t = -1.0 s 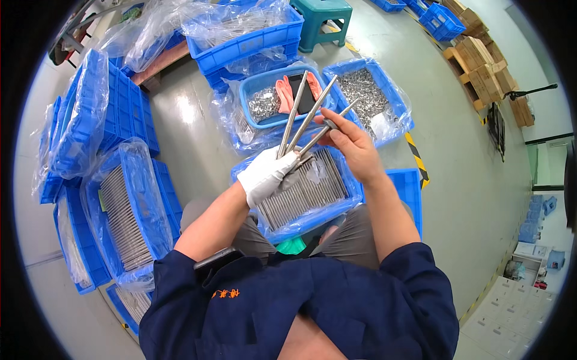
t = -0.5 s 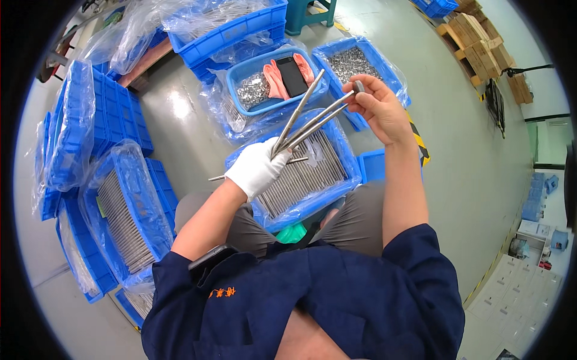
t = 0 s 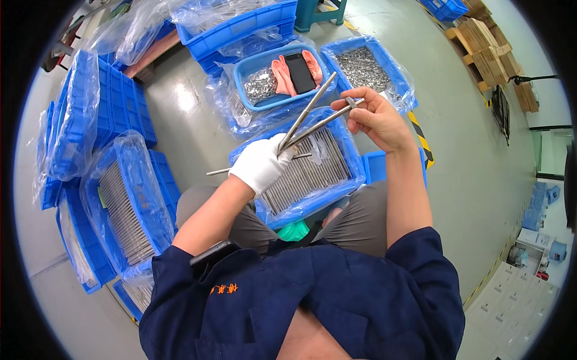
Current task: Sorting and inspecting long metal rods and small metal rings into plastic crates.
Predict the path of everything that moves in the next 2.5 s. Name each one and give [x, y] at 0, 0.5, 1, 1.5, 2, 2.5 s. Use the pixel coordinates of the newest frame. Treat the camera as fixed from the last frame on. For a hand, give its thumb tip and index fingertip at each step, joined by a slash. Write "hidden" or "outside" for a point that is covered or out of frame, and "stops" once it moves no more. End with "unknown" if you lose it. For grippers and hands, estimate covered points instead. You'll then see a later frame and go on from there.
bunch of long metal rods: [285, 144] [286, 142] [294, 136] [287, 144] [268, 137] [246, 112]
small metal ring gauge: [352, 103] [329, 114] [314, 96] [312, 95] [423, 62] hidden
long metal rod: hidden [309, 109] [312, 101] [307, 102] [398, 86] [285, 124]
left hand: [295, 148]/[291, 145] [297, 144]/[292, 142] [304, 139]/[312, 146] [302, 135]/[305, 148] [284, 137]/[291, 127] [270, 109]/[276, 113]
right hand: [351, 112]/[345, 94] [329, 121]/[322, 104] [345, 87]/[333, 89] [301, 125]/[291, 132] [401, 79]/[386, 75] [289, 131]/[298, 134]

